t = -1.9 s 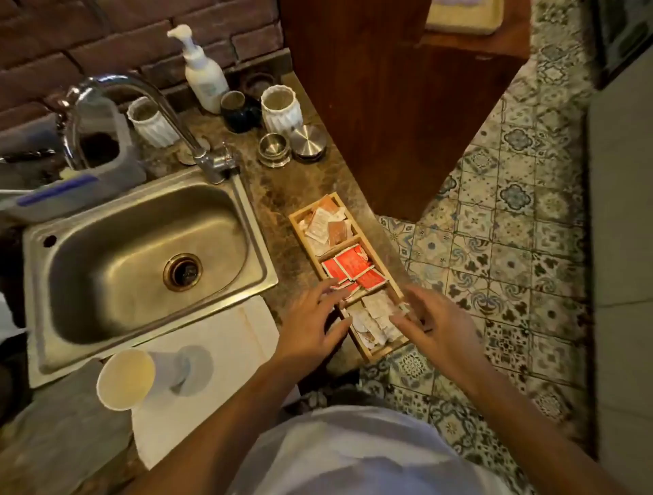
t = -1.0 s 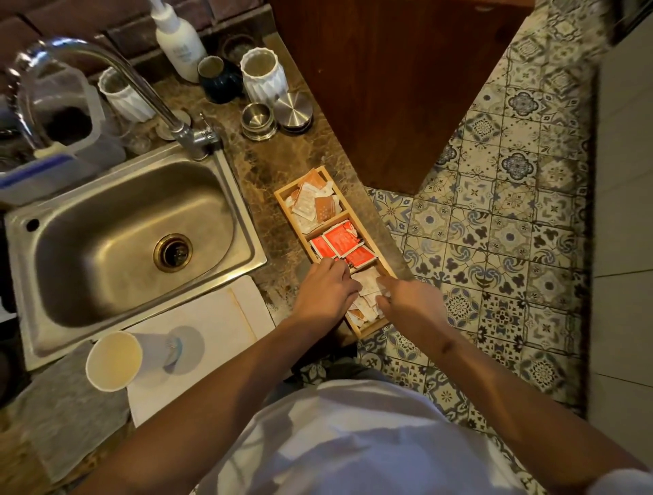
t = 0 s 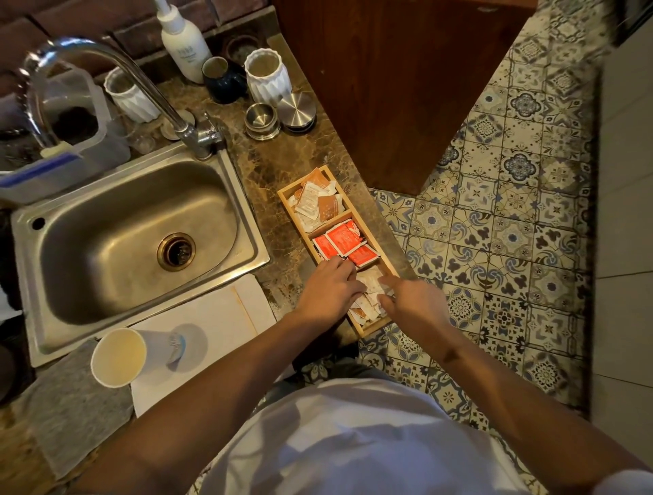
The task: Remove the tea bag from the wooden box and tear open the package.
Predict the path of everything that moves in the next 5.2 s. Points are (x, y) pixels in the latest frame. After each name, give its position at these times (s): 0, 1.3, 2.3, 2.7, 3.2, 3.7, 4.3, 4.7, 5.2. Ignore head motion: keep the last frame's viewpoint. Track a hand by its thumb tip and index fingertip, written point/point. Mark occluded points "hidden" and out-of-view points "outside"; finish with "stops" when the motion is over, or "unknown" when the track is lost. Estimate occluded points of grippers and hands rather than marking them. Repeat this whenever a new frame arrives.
brown and white tea packet: hidden (323, 265) (7, 372) outside outside outside outside outside outside
left hand: (362, 293)/(364, 289) (311, 257)/(319, 252) outside outside outside outside outside outside outside
right hand: (380, 289)/(381, 276) (345, 259)/(338, 260) (14, 400)/(51, 389) outside outside outside outside outside outside

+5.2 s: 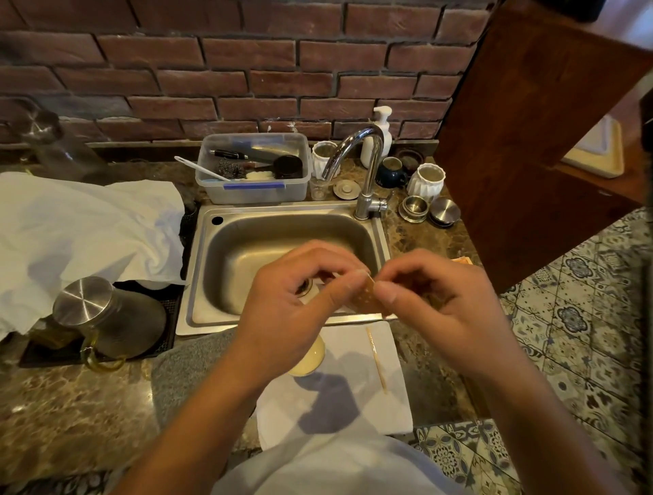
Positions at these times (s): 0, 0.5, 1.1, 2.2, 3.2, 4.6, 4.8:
brown and white tea packet: (361, 296) (353, 299) (365, 308) (346, 337) (340, 341) (349, 318) (346, 317)
left hand: (360, 278)/(366, 279) (350, 268)/(350, 274) (369, 289)/(376, 281) (354, 311)/(362, 322) (354, 323)/(357, 337) (359, 313)/(372, 326) (359, 311)/(360, 339)
right hand: (381, 286)/(373, 282) (378, 294)/(374, 301) (373, 307)/(373, 299) (367, 313)/(365, 326) (363, 334)/(370, 345) (375, 319)/(370, 315) (374, 328)/(372, 336)

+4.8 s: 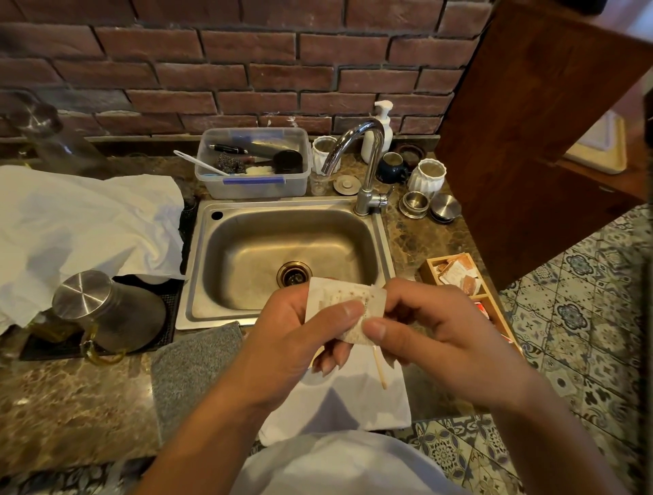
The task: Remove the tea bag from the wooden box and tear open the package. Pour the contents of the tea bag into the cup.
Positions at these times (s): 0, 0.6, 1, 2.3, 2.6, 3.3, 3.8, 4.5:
brown and white tea packet: (344, 310) (323, 299) (313, 300) (316, 284) (308, 283) (341, 309) (343, 333) (311, 371)
small white strip of packet paper: hidden (357, 295) (349, 301) (368, 290) (404, 310) hidden hidden (406, 360)
left hand: (358, 304)/(358, 332) (330, 281)/(342, 319) (338, 303)/(339, 333) (336, 293)/(327, 307) (316, 280)/(316, 312) (344, 308)/(330, 347) (346, 324)/(329, 371) (311, 378)/(311, 387)
right hand: (372, 321)/(370, 330) (349, 304)/(346, 314) (343, 312)/(341, 325) (372, 282)/(367, 287) (402, 317)/(393, 335) (395, 334)/(399, 349) (353, 328)/(342, 316) (320, 374)/(318, 371)

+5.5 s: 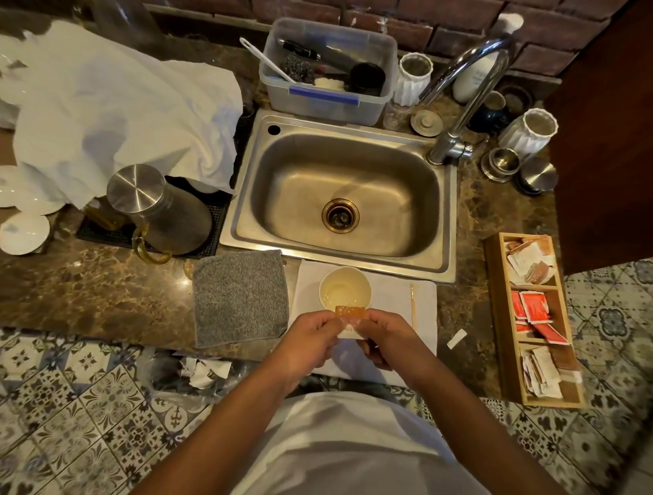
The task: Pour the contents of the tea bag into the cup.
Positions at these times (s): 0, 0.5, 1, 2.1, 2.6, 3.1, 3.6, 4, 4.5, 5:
left hand: (344, 319)/(345, 332) (345, 317)/(349, 327) (345, 317)/(347, 342) (343, 316)/(332, 336) stops
right hand: (354, 319)/(353, 334) (356, 316)/(356, 334) (358, 317)/(358, 338) (353, 311)/(362, 336) (358, 306)/(367, 331) (358, 306)/(371, 333) (360, 303)/(370, 329) (360, 307)/(367, 328) (354, 312)/(360, 334) (357, 305)/(362, 329)

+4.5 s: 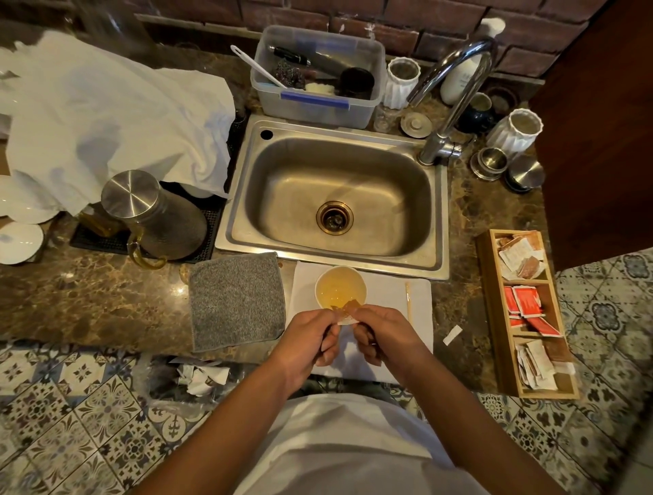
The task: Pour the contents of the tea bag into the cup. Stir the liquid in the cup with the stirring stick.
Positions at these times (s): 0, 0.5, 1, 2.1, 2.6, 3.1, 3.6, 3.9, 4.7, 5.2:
brown and white tea packet: (347, 311) (345, 308) (346, 311) (347, 307) (426, 346) (458, 338) (451, 338) (452, 336) stops
left hand: (340, 316)/(333, 334) (337, 315)/(333, 332) (334, 310)/(332, 325) (346, 315)/(346, 333) (431, 343)/(415, 355) (446, 340)/(448, 353) (437, 341)/(437, 356) (444, 337)/(438, 356) (333, 279)/(315, 253) (317, 281)/(307, 295)
right hand: (350, 310)/(356, 331) (353, 303)/(358, 326) (355, 314)/(353, 328) (354, 315)/(353, 324) (432, 355)/(430, 363) (461, 348)/(457, 356) (455, 345)/(456, 357) (455, 344)/(464, 355) (400, 320)/(415, 311) (406, 331)/(418, 324)

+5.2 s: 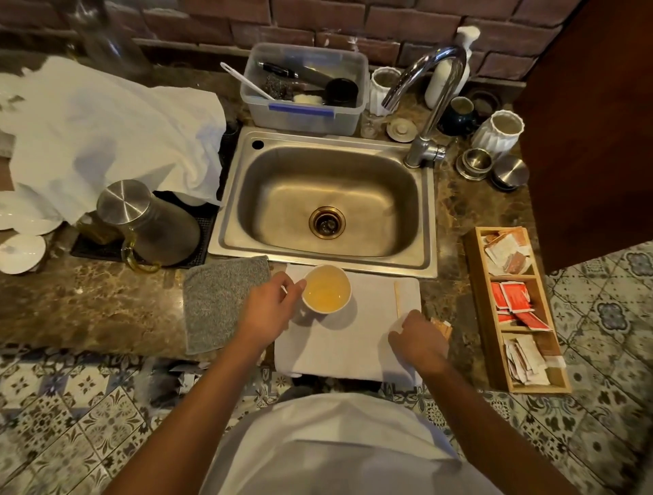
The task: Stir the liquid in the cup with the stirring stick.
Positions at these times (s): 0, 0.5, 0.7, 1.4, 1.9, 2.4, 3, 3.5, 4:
wooden stirring stick: (397, 302) (397, 302) (398, 305) (345, 276) (348, 293) (328, 290) (331, 290) (323, 298) (326, 301)
right hand: (395, 329)/(407, 322) (398, 337)/(403, 338) (404, 328)/(403, 334) (376, 290)/(376, 292) (371, 286)/(375, 294) (332, 281)/(339, 282) (334, 278)/(344, 278) (319, 290)/(329, 293) (325, 296)/(333, 298)

